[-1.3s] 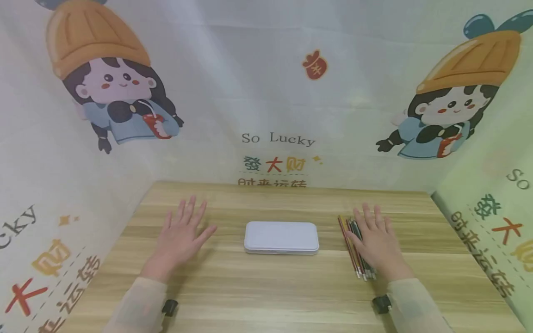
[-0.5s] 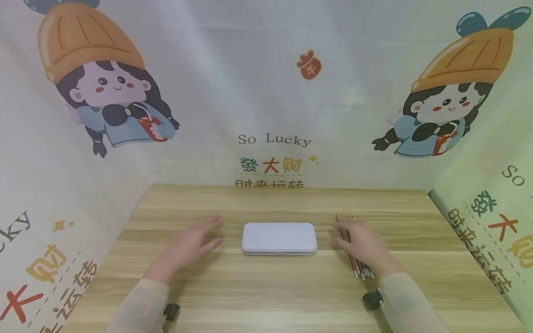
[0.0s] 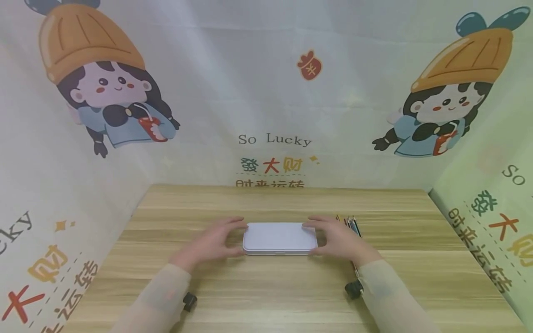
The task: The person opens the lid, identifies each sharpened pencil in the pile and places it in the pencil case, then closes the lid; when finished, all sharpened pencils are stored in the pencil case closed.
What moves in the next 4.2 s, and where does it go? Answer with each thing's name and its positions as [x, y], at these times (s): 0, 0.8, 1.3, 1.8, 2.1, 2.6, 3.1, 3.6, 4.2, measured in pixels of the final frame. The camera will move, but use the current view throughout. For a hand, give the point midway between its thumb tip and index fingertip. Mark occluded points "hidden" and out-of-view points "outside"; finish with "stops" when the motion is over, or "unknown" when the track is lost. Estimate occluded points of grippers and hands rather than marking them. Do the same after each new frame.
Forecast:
right hand: [298, 234] [297, 236] [298, 235] [298, 234] [298, 234] [298, 231] [297, 232] [299, 224] [302, 209]

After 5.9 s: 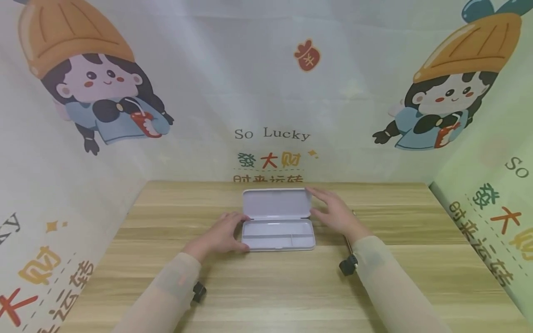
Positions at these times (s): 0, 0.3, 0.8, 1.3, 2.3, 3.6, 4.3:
black sharpened pencil: hidden hidden hidden [365, 240] [368, 239] [347, 219] [312, 225]
right hand: [299, 196] [305, 194] [328, 199] [344, 219] [350, 227] [337, 217] [304, 222]

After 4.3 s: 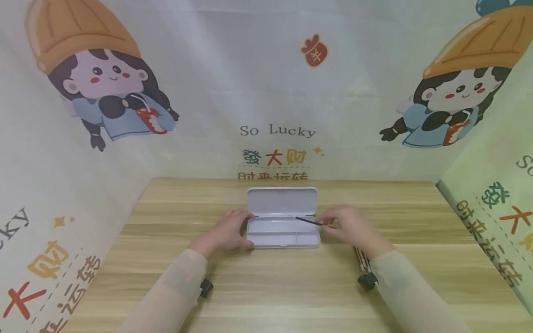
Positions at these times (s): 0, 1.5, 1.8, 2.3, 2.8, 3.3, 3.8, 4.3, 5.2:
black sharpened pencil: [316, 223] [280, 229] stops
right hand: [309, 220] [273, 223] [274, 223] [284, 221] [302, 223] [324, 222] [342, 222] [351, 226] [354, 227]

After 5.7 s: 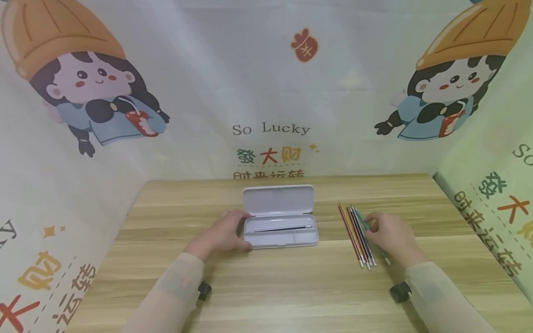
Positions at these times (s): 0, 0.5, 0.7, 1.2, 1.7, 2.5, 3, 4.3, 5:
teal sharpened pencil: [371, 234] [370, 230] [367, 226] [345, 221] [317, 219] [292, 219] [282, 222] stops
right hand: [353, 224] [350, 219] [347, 215] [332, 217] [306, 216] [282, 217] [273, 219] [277, 220] [303, 215]

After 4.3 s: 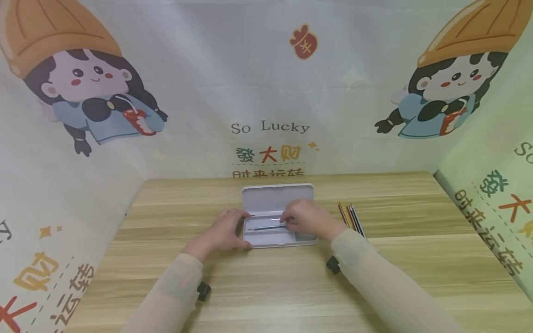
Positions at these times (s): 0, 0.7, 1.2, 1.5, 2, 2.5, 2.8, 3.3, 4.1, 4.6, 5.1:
silver and black striped pencil: [364, 236] [364, 236] [364, 236] [364, 236] [364, 236] [367, 233] [368, 233] [369, 228] [341, 222] [314, 220] [293, 217]
right hand: [276, 220] [302, 214] [330, 214] [341, 217] [347, 222] [349, 222] [350, 221] [351, 220] [329, 217] [304, 216] [287, 215]

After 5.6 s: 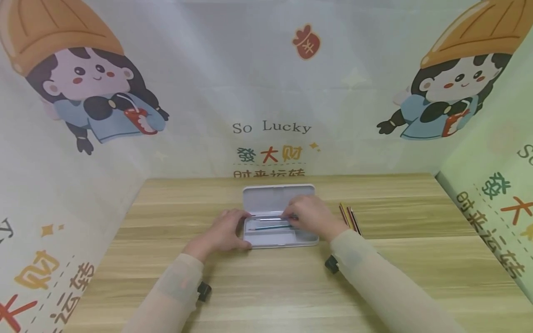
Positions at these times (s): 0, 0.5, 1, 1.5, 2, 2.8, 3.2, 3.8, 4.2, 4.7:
dark sharpened pencil: [362, 236] [362, 236] [362, 236] [362, 236] [362, 236] [362, 236] [363, 238] [368, 237] [370, 236] [369, 227]
right hand: [278, 216] [274, 218] [274, 219] [285, 216] [311, 215] [341, 219] [344, 221] [347, 222] [350, 222] [350, 218]

